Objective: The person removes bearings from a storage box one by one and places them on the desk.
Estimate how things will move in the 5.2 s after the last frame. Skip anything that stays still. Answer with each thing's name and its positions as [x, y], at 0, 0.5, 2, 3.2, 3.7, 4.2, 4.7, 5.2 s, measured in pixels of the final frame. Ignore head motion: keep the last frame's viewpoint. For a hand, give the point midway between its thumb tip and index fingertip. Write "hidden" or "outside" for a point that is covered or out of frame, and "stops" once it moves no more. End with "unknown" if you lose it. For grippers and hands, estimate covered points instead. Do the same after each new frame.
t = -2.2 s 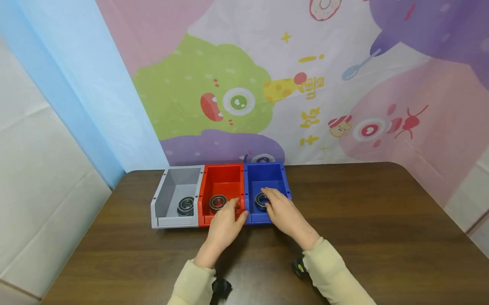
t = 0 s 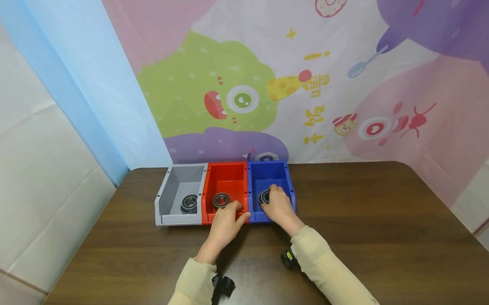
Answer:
black and silver ball bearing: [268, 197] [272, 193] [298, 224] [312, 232] [314, 233] stops
right hand: [263, 194] [265, 190] [287, 224] [300, 232] [301, 232] [303, 226] stops

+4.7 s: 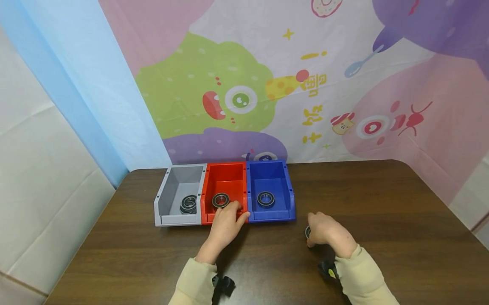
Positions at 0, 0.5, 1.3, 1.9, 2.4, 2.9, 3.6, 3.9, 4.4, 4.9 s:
right hand: [304, 227] [304, 227] [303, 229] [304, 231] [304, 229] [300, 226] [279, 216] [271, 216] [258, 214] [253, 206]

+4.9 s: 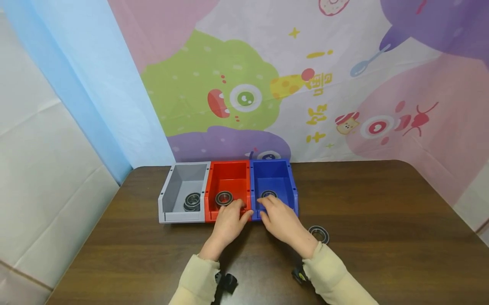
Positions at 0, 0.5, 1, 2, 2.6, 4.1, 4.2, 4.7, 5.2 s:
right hand: [256, 204] [253, 198] [256, 196] [258, 194] [258, 196] [259, 197] [259, 197] [259, 194] [262, 191]

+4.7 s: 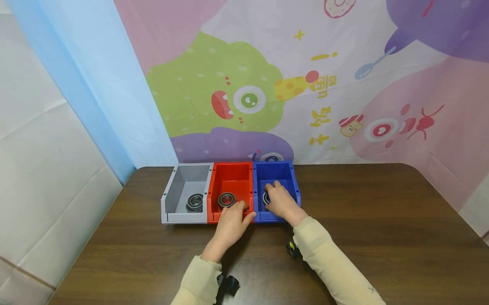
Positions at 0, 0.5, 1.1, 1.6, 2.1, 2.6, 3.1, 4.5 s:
black and silver ball bearing: [271, 197] [272, 196] [273, 194] [273, 194] [274, 196] [276, 198] [279, 204] [287, 230]
right hand: [262, 196] [265, 193] [265, 193] [264, 192] [264, 194] [266, 197] [269, 202] [275, 227]

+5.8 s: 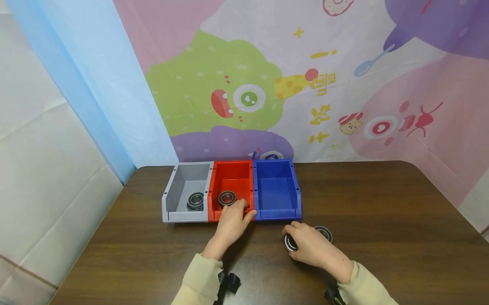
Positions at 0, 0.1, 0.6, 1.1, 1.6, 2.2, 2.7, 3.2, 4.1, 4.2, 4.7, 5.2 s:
right hand: [283, 240] [284, 241] [285, 242] [285, 242] [285, 243] [285, 242] [285, 242] [285, 242] [267, 207] [266, 206] [261, 211] [259, 212]

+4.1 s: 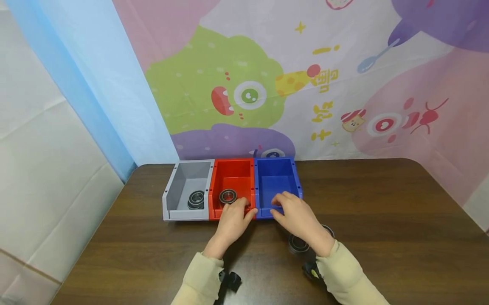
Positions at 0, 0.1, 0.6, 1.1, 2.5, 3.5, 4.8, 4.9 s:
left hand: [251, 207] [251, 207] [251, 206] [251, 206] [238, 194] stops

